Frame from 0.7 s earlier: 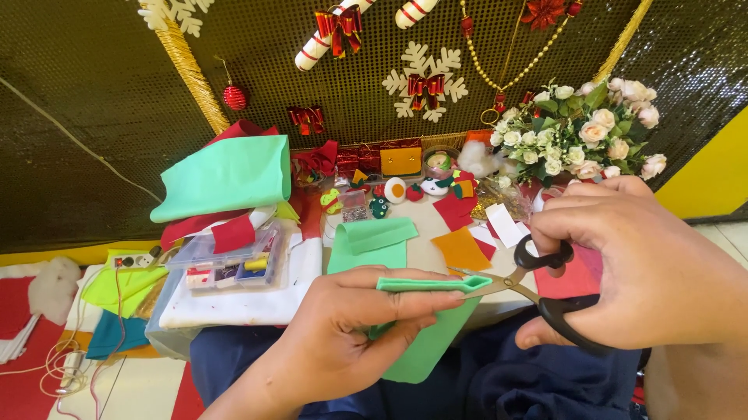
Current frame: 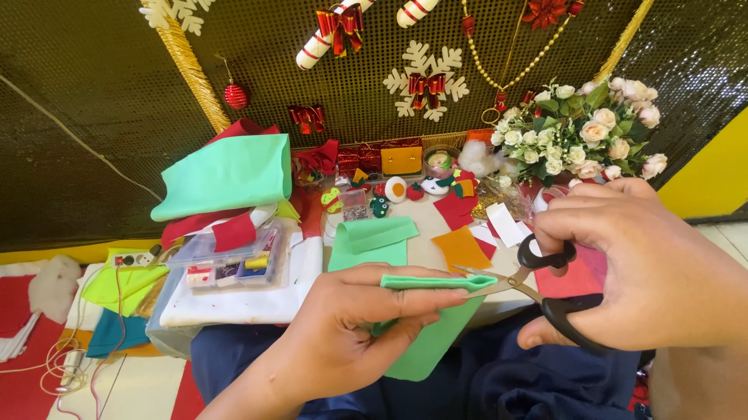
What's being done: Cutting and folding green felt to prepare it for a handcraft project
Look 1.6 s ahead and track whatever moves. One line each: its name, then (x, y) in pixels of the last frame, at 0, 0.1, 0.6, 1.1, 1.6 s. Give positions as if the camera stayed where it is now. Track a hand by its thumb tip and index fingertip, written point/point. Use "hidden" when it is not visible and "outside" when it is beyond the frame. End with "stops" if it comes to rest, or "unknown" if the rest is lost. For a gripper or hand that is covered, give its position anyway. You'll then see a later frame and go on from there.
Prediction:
right hand: (528, 357)/(569, 272) (529, 358)/(571, 271) (528, 356)/(574, 275) (533, 347)/(591, 278) (529, 365)/(571, 280)

